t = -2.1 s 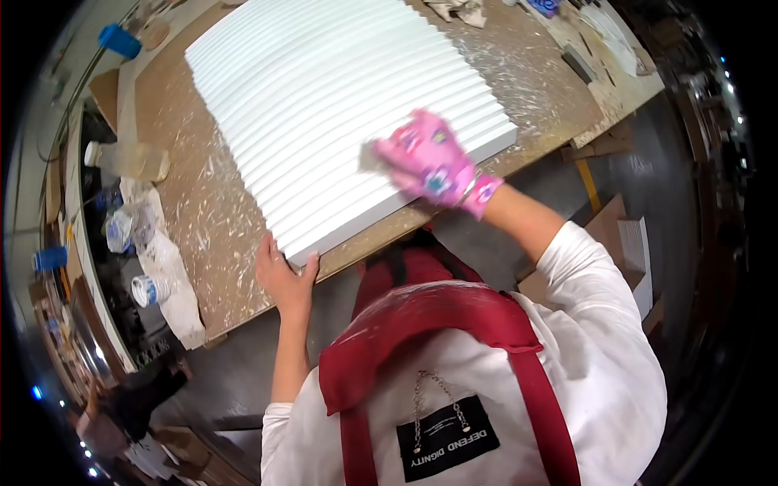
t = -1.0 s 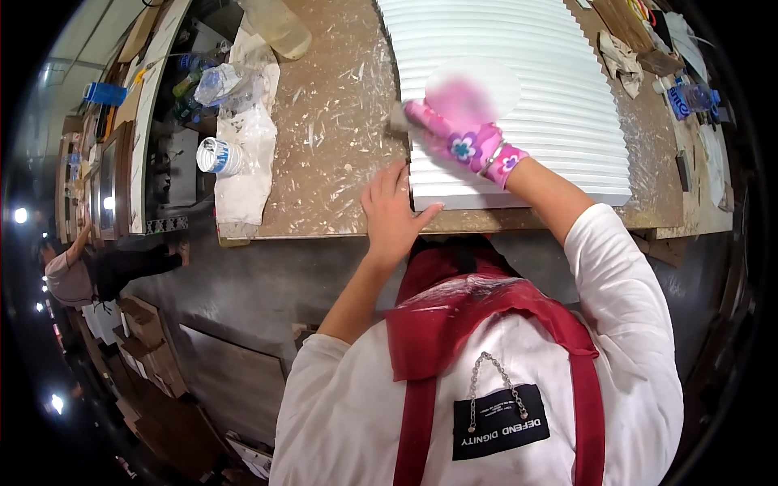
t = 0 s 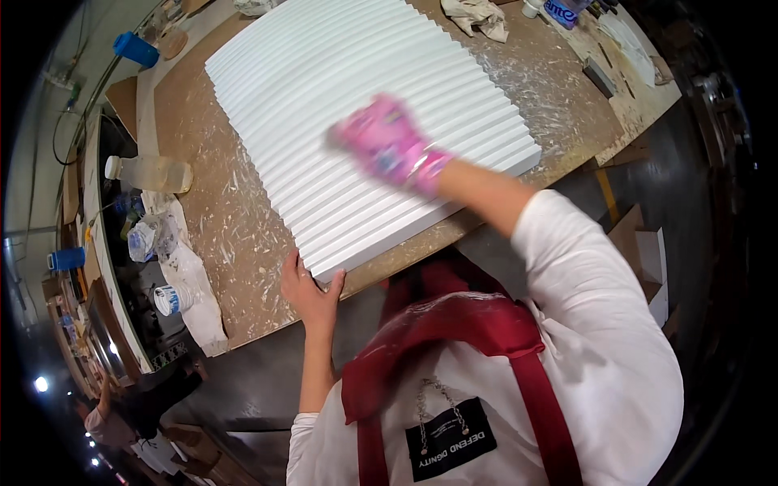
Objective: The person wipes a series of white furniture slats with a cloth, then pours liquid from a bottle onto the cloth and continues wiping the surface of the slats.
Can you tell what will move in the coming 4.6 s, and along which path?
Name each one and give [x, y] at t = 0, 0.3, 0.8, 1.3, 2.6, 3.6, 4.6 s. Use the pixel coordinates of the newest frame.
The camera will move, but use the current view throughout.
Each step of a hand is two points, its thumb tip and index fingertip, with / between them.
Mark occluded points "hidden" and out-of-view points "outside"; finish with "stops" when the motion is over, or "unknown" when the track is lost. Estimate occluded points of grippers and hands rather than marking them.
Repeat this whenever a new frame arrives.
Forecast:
small grey sanding pad: [337, 136] [373, 141] [419, 56] [281, 172] [290, 161] [443, 49] [252, 165]
left hand: [338, 273]/[301, 254] [336, 278]/[299, 258] [338, 273]/[296, 252] [357, 267]/[315, 250] [348, 273]/[308, 252] [238, 178]/[236, 170] [231, 167]/[222, 160]
right hand: [340, 142]/[349, 142] [395, 130]/[390, 131] [436, 68]/[432, 48] [301, 169]/[293, 165] [323, 143]/[312, 144] [448, 58]/[444, 46] [278, 166]/[268, 159]

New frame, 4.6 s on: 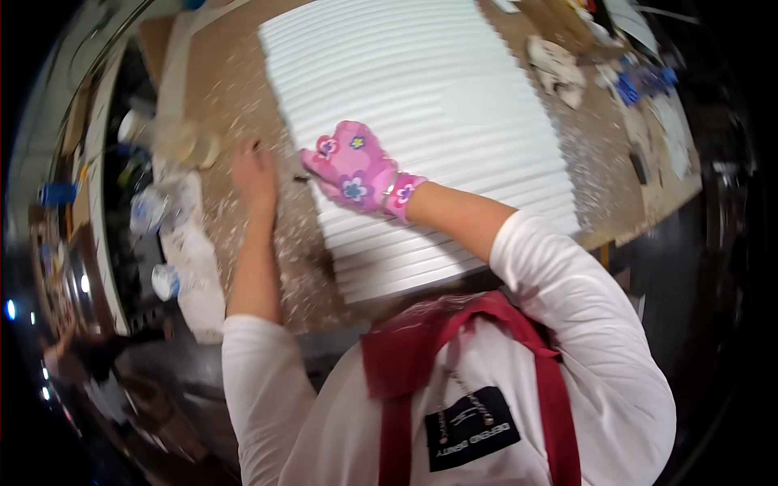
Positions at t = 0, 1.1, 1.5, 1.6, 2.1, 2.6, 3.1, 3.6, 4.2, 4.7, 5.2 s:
small grey sanding pad: [299, 165] [304, 123] [345, 94] [455, 56] [517, 52] [285, 112] [278, 100] [351, 83] [526, 34] [523, 31] [357, 56]
left hand: [264, 150]/[256, 139] [266, 123]/[249, 114] [262, 128]/[247, 120] [264, 125]/[249, 116] [267, 124]/[251, 115] [274, 121]/[257, 112] [276, 120]/[261, 109] [268, 125]/[255, 115] [256, 122]/[262, 112] [253, 129]/[271, 121] [294, 136]/[275, 118]
right hand: [329, 175]/[319, 163] [324, 129]/[312, 114] [368, 100]/[354, 99] [470, 65]/[452, 60] [526, 66]/[530, 52] [306, 113]/[303, 104] [299, 112]/[295, 95] [372, 92]/[361, 86] [534, 41]/[530, 36] [529, 35]/[523, 33] [365, 70]/[366, 44]

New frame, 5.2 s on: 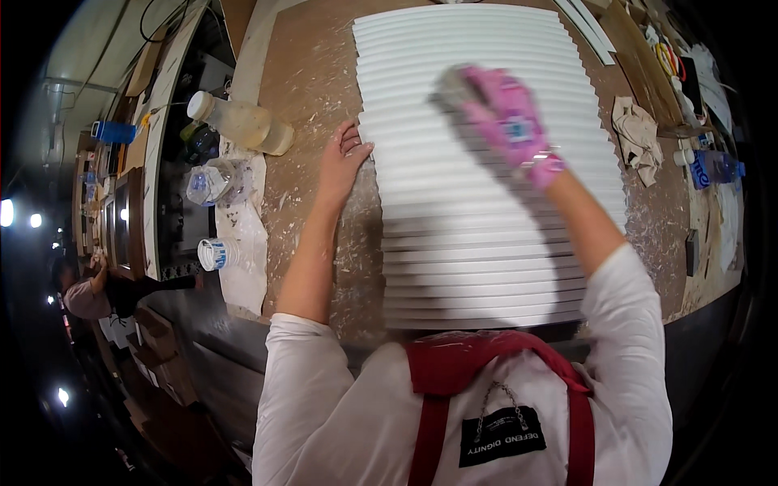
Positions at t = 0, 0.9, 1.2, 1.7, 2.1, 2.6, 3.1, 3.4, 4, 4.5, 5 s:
small grey sanding pad: [452, 86] [590, 114] [523, 104] [598, 112] [564, 98] [605, 108] [375, 101] [354, 114] [589, 84] [534, 79] [581, 114]
right hand: [459, 104]/[464, 76] [595, 119]/[591, 112] [536, 115]/[528, 106] [606, 129]/[605, 106] [571, 111]/[573, 95] [608, 121]/[613, 104] [404, 105]/[399, 91] [375, 118]/[368, 108] [596, 96]/[596, 80] [537, 87]/[540, 74] [600, 128]/[595, 109]

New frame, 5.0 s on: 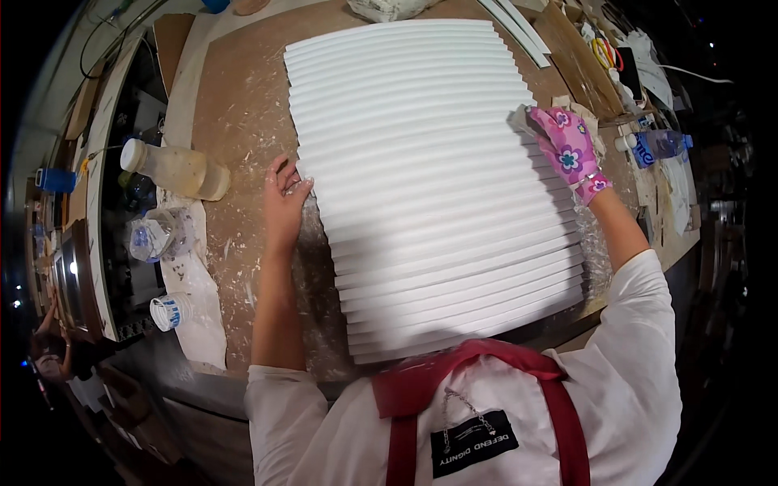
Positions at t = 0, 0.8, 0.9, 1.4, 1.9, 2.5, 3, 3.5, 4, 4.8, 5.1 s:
small grey sanding pad: [520, 119] [529, 121] [550, 120] [309, 157] [342, 142] [529, 123] [542, 113] [552, 111] [522, 117] [367, 75] [307, 98]
right hand: [541, 130]/[534, 112] [531, 129]/[530, 128] [564, 128]/[560, 114] [334, 158]/[319, 145] [360, 154]/[358, 148] [552, 134]/[542, 118] [565, 129]/[556, 102] [567, 126]/[562, 103] [545, 123]/[534, 110] [382, 75]/[378, 67] [336, 111]/[327, 96]

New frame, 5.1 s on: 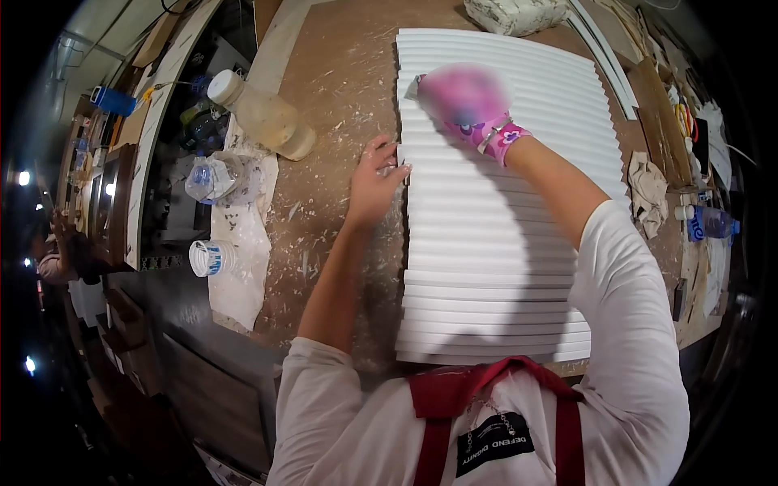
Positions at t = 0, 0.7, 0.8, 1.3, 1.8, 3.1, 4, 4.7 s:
small grey sanding pad: [415, 89] [392, 97] [409, 68] [413, 70] [392, 86] [627, 130] [454, 90] [613, 93]
left hand: [408, 172]/[388, 140] [408, 172]/[378, 133] [407, 172]/[377, 132] [407, 172]/[377, 135] [406, 173]/[378, 134] [390, 173]/[373, 136] [371, 92]/[360, 74] [368, 95]/[357, 81]
right hand: [441, 110]/[435, 92] [413, 107]/[408, 92] [424, 80]/[419, 67] [431, 82]/[430, 70] [415, 100]/[411, 90] [627, 134]/[633, 129] [473, 107]/[466, 91] [604, 95]/[603, 92]

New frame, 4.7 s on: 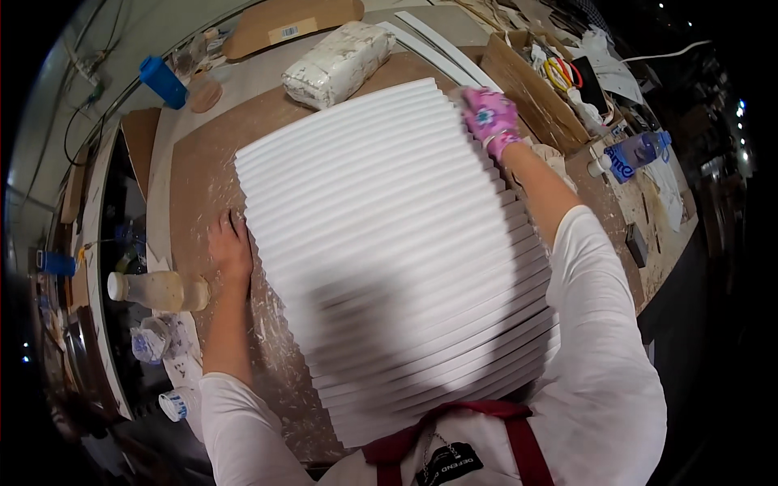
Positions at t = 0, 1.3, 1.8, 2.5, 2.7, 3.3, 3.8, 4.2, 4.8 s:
small grey sanding pad: [459, 97] [434, 82] [445, 69] [263, 159] [389, 89] [321, 115] [455, 87] [264, 163] [342, 125]
right hand: [450, 106]/[449, 102] [416, 89]/[418, 97] [449, 77]/[448, 72] [275, 160]/[277, 157] [395, 93]/[396, 96] [333, 117]/[333, 117] [448, 92]/[451, 83] [280, 159]/[276, 154] [354, 130]/[345, 121]

